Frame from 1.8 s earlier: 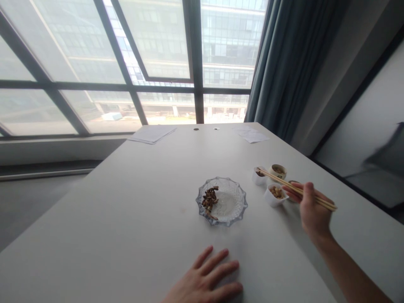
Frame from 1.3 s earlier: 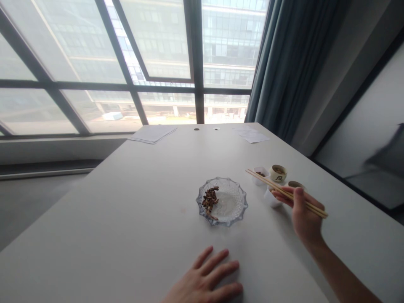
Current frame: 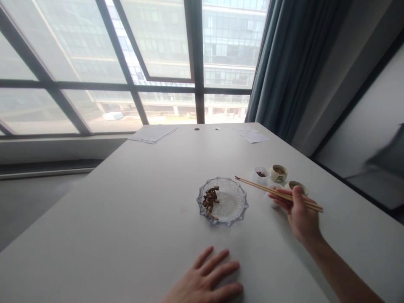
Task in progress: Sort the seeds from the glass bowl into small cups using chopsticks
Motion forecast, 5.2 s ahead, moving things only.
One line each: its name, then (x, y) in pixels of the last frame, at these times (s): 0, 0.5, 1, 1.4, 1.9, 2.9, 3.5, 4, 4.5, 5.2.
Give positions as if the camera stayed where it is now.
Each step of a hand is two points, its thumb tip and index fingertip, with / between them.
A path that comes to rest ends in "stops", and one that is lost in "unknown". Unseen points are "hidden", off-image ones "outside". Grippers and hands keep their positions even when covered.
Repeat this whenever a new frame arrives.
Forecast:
pair of wooden chopsticks: (278, 194) (299, 188) (259, 208) (256, 209) (259, 207) (290, 193) (297, 190) (254, 214) (257, 215) (266, 212)
right hand: (294, 185)/(279, 191) (318, 179)/(297, 184) (268, 199)/(258, 205) (263, 199)/(254, 206) (267, 197)/(257, 204) (301, 185)/(287, 189) (310, 184)/(292, 187) (260, 204)/(249, 214) (265, 203)/(254, 214) (271, 197)/(261, 209)

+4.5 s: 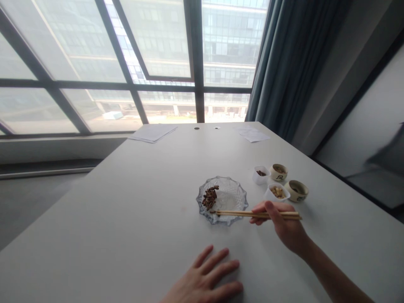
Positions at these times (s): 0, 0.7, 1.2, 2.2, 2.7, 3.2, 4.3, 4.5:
pair of wooden chopsticks: (257, 215) (266, 211) (304, 187) (255, 215) (256, 214) (252, 215) (297, 189) (274, 199)
right hand: (265, 202)/(254, 213) (271, 196)/(261, 208) (322, 179)/(301, 185) (265, 204)/(253, 215) (267, 200)/(255, 213) (258, 205)/(251, 216) (310, 182)/(294, 187) (285, 192)/(271, 197)

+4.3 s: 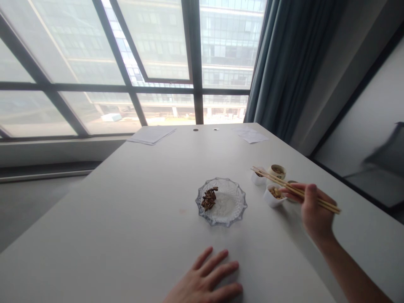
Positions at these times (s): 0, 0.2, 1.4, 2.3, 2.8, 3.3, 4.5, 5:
pair of wooden chopsticks: (295, 189) (272, 200) (297, 189) (267, 204) (250, 214) (249, 215) (292, 190) (303, 188)
right hand: (307, 182)/(291, 187) (282, 192)/(270, 198) (313, 180)/(294, 187) (277, 195)/(266, 202) (256, 207)/(246, 215) (254, 207)/(245, 214) (306, 181)/(289, 187) (314, 179)/(297, 184)

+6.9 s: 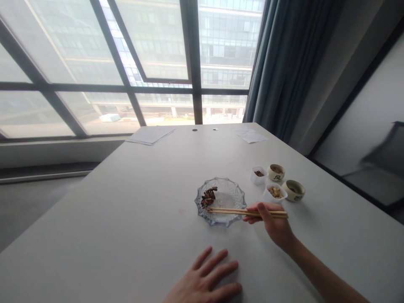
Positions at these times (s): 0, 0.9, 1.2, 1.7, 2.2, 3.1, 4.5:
pair of wooden chopsticks: (248, 213) (249, 211) (251, 212) (301, 185) (289, 190) (250, 207) (301, 186)
right hand: (257, 203)/(247, 211) (257, 203)/(249, 211) (261, 199)/(252, 209) (314, 176)/(300, 183) (300, 181)/(287, 187) (256, 199)/(248, 205) (314, 178)/(300, 183)

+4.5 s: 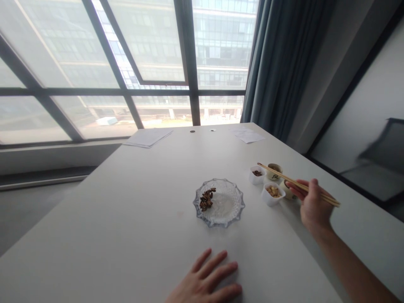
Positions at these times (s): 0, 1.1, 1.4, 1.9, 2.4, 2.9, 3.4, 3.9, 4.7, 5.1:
pair of wooden chopsticks: (298, 184) (273, 193) (267, 198) (255, 205) (251, 209) (247, 212) (249, 210) (247, 209) (295, 184) (294, 185)
right hand: (311, 176)/(297, 182) (278, 187)/(273, 190) (279, 190)/(266, 195) (266, 197)/(258, 203) (261, 200)/(254, 208) (254, 206)/(247, 210) (258, 202)/(249, 208) (256, 201)/(248, 208) (307, 177)/(295, 183) (308, 177)/(296, 183)

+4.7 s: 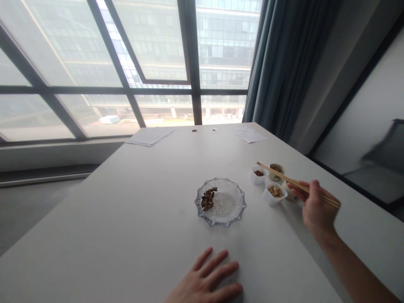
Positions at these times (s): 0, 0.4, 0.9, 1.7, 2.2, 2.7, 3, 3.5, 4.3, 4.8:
pair of wooden chopsticks: (297, 184) (297, 185) (268, 197) (247, 211) (250, 208) (296, 183) (307, 183) (298, 185) (251, 209) (249, 209)
right hand: (310, 177)/(298, 184) (311, 178)/(298, 184) (282, 190)/(272, 196) (256, 204)/(248, 211) (261, 198)/(253, 206) (314, 176)/(300, 183) (318, 174)/(309, 181) (310, 177)/(302, 184) (260, 203)/(254, 209) (258, 201)/(251, 209)

